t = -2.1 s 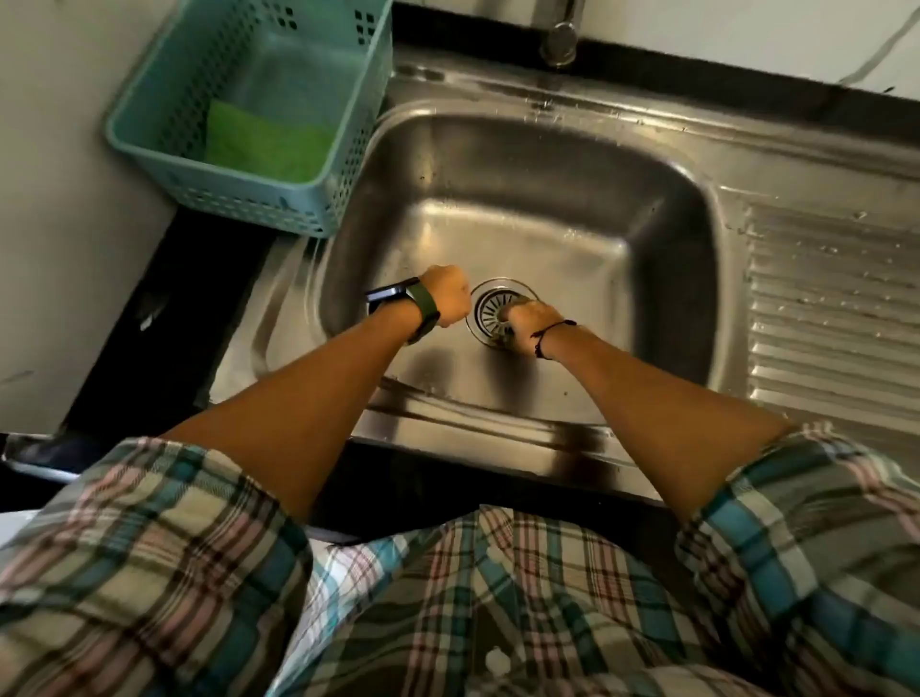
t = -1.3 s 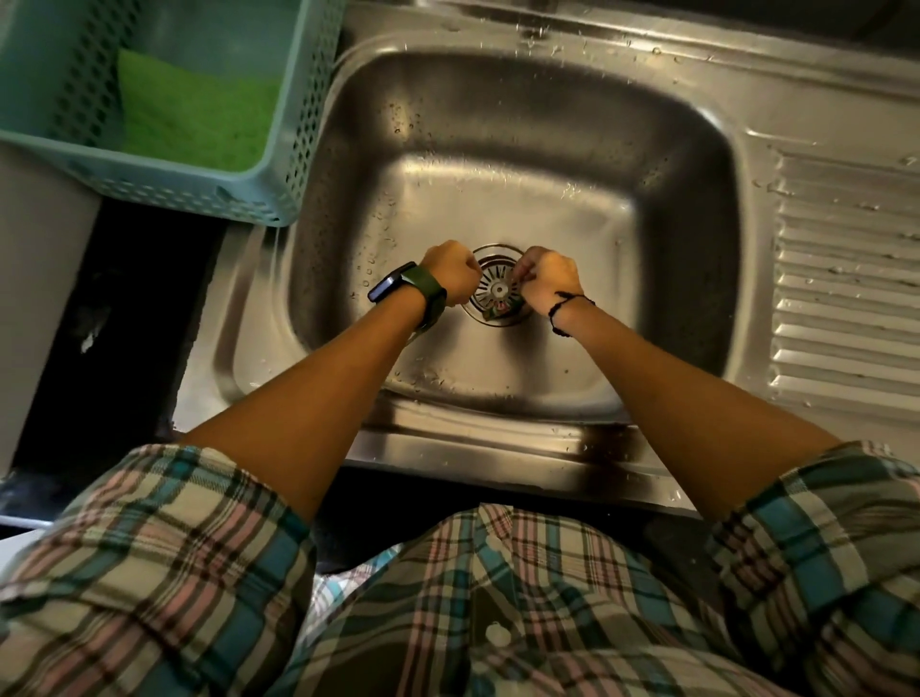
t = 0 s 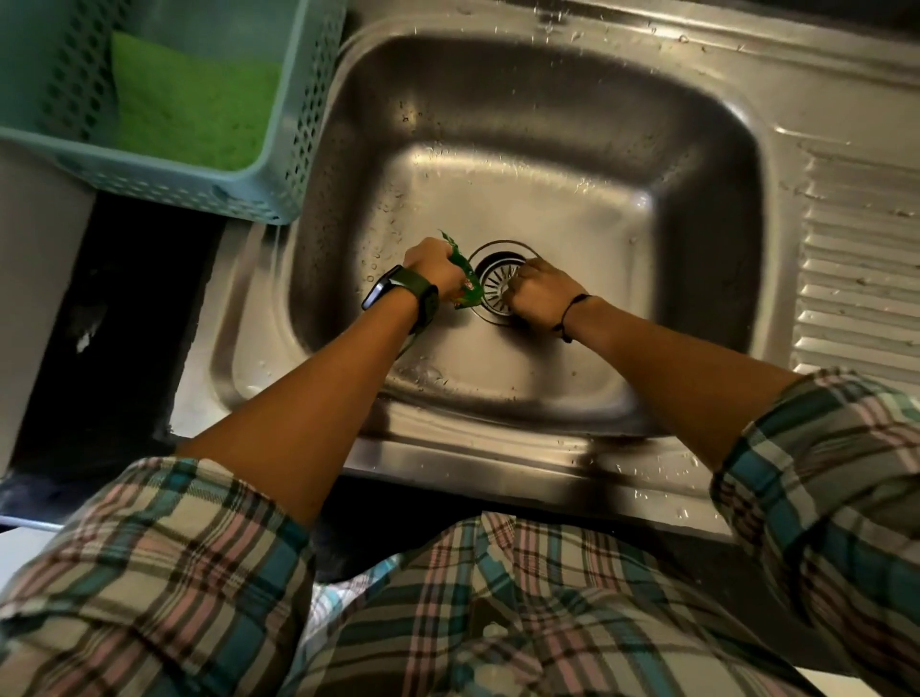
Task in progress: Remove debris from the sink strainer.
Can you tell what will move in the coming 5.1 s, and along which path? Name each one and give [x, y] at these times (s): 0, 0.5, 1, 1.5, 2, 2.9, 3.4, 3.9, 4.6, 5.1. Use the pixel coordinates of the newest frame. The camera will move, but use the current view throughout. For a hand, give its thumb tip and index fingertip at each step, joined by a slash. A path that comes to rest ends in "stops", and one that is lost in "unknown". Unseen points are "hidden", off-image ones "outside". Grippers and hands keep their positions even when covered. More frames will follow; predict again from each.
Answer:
round metal sink strainer: [503, 287] [587, 237] [862, 306] [862, 316] stops
bunch of green scraps and debris: [464, 276] [490, 267] [528, 283] [474, 266] [444, 249] [483, 249] [459, 254] [494, 234] [453, 248] [461, 246]
left hand: [462, 278]/[460, 270] [486, 269]/[478, 266] [528, 288]/[520, 279] [461, 271]/[467, 264] [440, 259]/[440, 249] [497, 233]/[496, 240] [462, 242]/[465, 248] [490, 225]/[503, 222] [461, 248]/[469, 239] [456, 250]/[468, 231]
right hand: [520, 299]/[513, 292] [631, 233]/[615, 234] outside [735, 222]/[714, 217] [490, 294]/[494, 287] [498, 234]/[490, 225] [531, 301]/[519, 291] [488, 225]/[495, 213] [513, 234]/[509, 233] [530, 251]/[505, 246]

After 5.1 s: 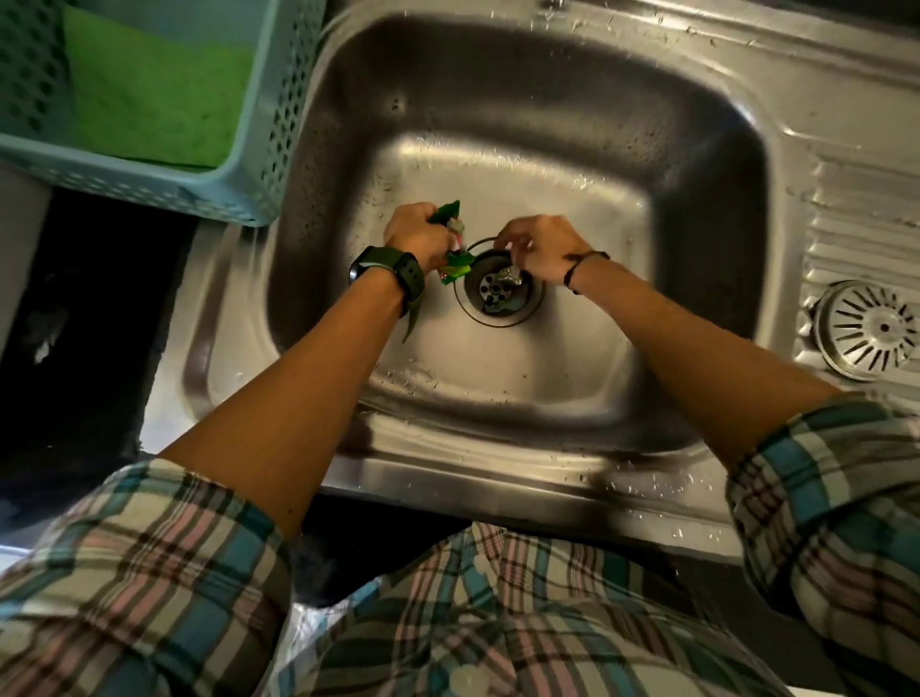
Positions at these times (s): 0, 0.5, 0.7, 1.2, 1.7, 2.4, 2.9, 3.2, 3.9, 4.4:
bunch of green scraps and debris: [453, 244] [462, 252] [489, 249] [455, 261] [496, 253] [388, 281] [134, 691] outside [292, 598] hidden
left hand: [448, 248]/[461, 229] [458, 254]/[468, 237] [484, 242]/[500, 228] [452, 234]/[459, 234] [486, 252]/[504, 237] [377, 300]/[394, 273] outside outside [267, 643]/[264, 637] [212, 676]/[209, 667]
right hand: [525, 249]/[499, 244] [506, 234]/[497, 231] [487, 236]/[486, 224] [512, 311]/[506, 305] [496, 239]/[495, 232] [390, 291]/[396, 288] outside [211, 693]/outside [296, 585]/[285, 591] [239, 610]/[223, 623]

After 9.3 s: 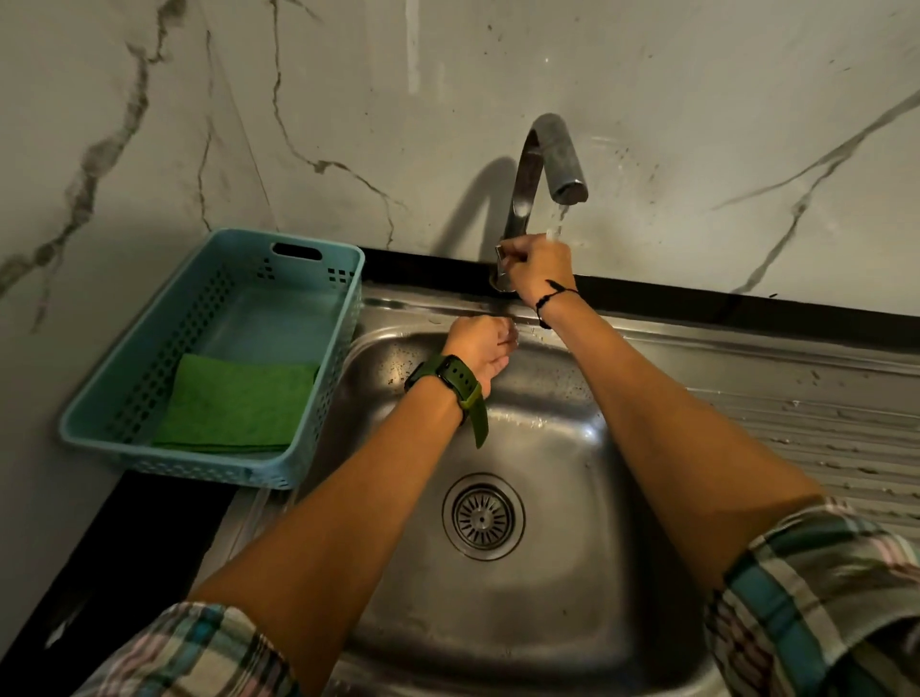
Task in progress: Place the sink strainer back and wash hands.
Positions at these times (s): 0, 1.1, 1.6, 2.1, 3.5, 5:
left hand: [504, 334]/[523, 323] [462, 427]/[480, 431] [489, 553]/[486, 544] [502, 508]/[498, 514] [491, 462]/[493, 471] [361, 420]/[378, 388]
right hand: [514, 259]/[501, 249] [523, 386]/[494, 396] [511, 401]/[491, 409] [513, 408]/[492, 417] [499, 385]/[490, 402] [422, 371]/[401, 356]

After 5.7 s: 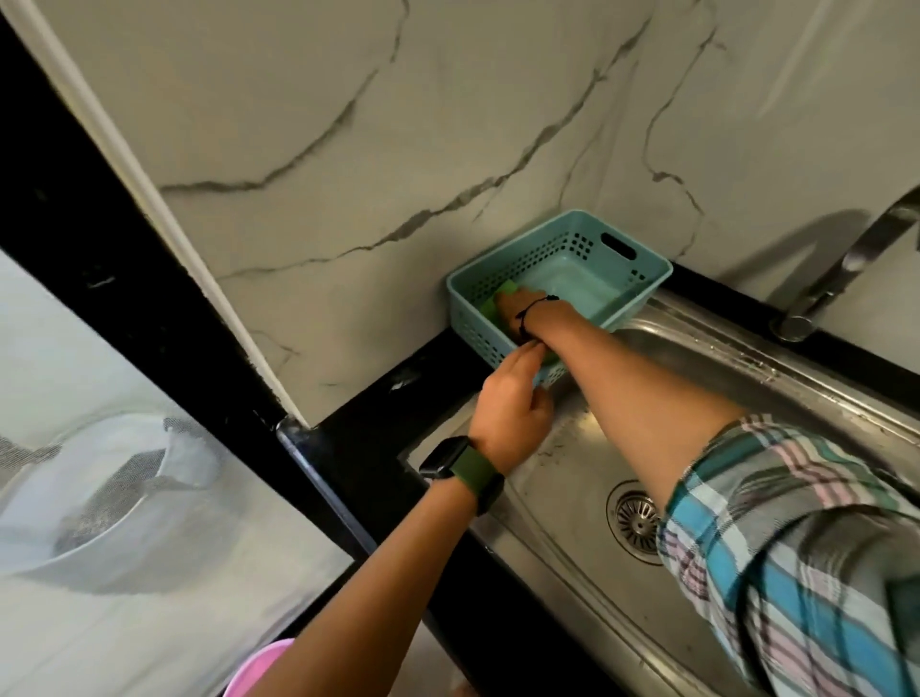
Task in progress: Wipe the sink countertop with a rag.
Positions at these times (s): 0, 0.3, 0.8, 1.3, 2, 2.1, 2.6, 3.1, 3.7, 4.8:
green cleaning rag: [500, 302] [504, 305] [615, 274] [483, 502] [475, 402] [466, 439] [478, 400] [528, 562] outside outside
left hand: [532, 391]/[542, 340] [549, 408]/[569, 370] [538, 387]/[561, 362] [432, 463]/[440, 427] [427, 461]/[433, 425] [428, 464]/[434, 427] [449, 474]/[445, 426] [471, 484]/[476, 440] [690, 592]/[690, 587] outside
right hand: [522, 322]/[524, 329] [521, 309]/[521, 305] [625, 250]/[628, 232] [466, 534]/[477, 495] [448, 427]/[480, 394] [450, 477]/[461, 435] [456, 426]/[475, 387] [553, 606]/[528, 551] outside outside

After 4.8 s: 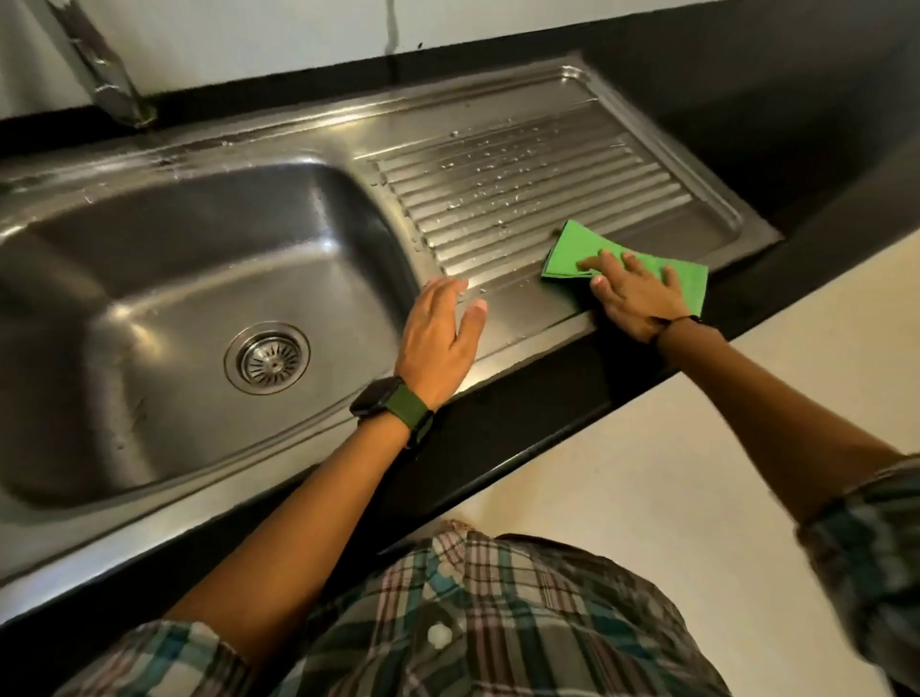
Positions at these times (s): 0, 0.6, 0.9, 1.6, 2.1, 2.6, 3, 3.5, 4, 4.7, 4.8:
green cleaning rag: [621, 269] [531, 322] [602, 281] [615, 231] [654, 216] [675, 196] [474, 260] [680, 187] [453, 226] [479, 224] [450, 230]
left hand: [480, 301]/[470, 283] [509, 272]/[499, 252] [545, 258]/[521, 232] [543, 240]/[514, 221] [512, 242]/[502, 227] [480, 236]/[471, 217] [418, 231]/[424, 223] [429, 236]/[436, 226] [414, 221]/[421, 212] [405, 236]/[408, 220] [403, 228]/[404, 217]
right hand: [593, 281]/[581, 263] [480, 350]/[478, 325] [599, 290]/[591, 291] [586, 263]/[586, 238] [643, 242]/[641, 226] [621, 229]/[641, 199] [471, 301]/[448, 265] [661, 205]/[670, 187] [446, 286]/[437, 256] [477, 271]/[461, 248] [441, 281]/[423, 243]

